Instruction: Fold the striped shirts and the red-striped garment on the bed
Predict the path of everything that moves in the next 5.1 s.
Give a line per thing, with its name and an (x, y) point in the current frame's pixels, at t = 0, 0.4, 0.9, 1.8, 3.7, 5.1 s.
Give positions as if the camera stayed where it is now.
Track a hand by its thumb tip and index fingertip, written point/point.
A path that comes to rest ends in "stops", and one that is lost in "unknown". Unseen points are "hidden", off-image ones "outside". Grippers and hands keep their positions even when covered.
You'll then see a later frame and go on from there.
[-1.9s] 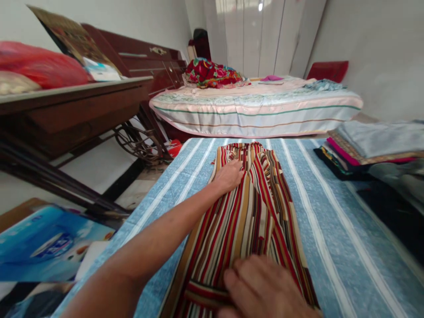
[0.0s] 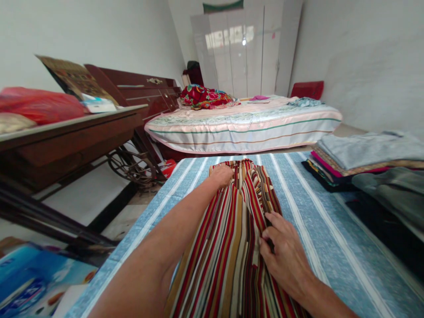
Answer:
right hand: (268, 239)/(264, 243) (268, 239)/(263, 243) (262, 241)/(256, 246) (261, 252)/(246, 239) (263, 257)/(247, 244) unknown

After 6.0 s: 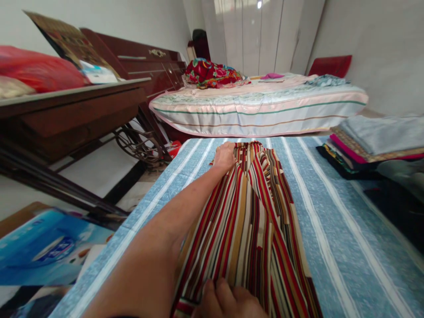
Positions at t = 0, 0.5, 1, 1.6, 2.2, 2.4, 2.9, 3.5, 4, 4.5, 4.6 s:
red-striped garment: (248, 230) (240, 241) (239, 233) (240, 229) (238, 231) (239, 231) (243, 239) (246, 270) (256, 299) (253, 314) (257, 312)
left hand: (233, 157)/(237, 152) (242, 174)/(242, 169) (241, 173)/(238, 164) (236, 156)/(234, 153) (254, 177)/(249, 165) (256, 190)/(252, 176) (245, 217)/(240, 197) (252, 308)/(239, 255) outside/(248, 301) outside outside

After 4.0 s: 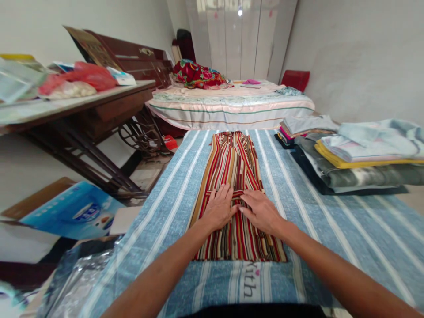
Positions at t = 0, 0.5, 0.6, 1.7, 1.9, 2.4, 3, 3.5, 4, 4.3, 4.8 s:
left hand: (237, 205)/(232, 189) (237, 211)/(234, 195) (237, 210)/(234, 195) (216, 235)/(220, 219) (209, 252)/(213, 234) (205, 268)/(215, 252) (218, 255)/(223, 243) (220, 256)/(224, 243) (217, 256)/(224, 243) (217, 258)/(224, 246) (220, 264)/(226, 249)
right hand: (242, 207)/(239, 201) (247, 259)/(243, 243) (246, 259)/(244, 243) (247, 260)/(243, 243) (248, 261)/(243, 246) (265, 265)/(245, 250) (250, 251)/(246, 241) (253, 245)/(246, 243) (255, 244)/(247, 245) (242, 255)/(236, 244) (239, 254)/(234, 249)

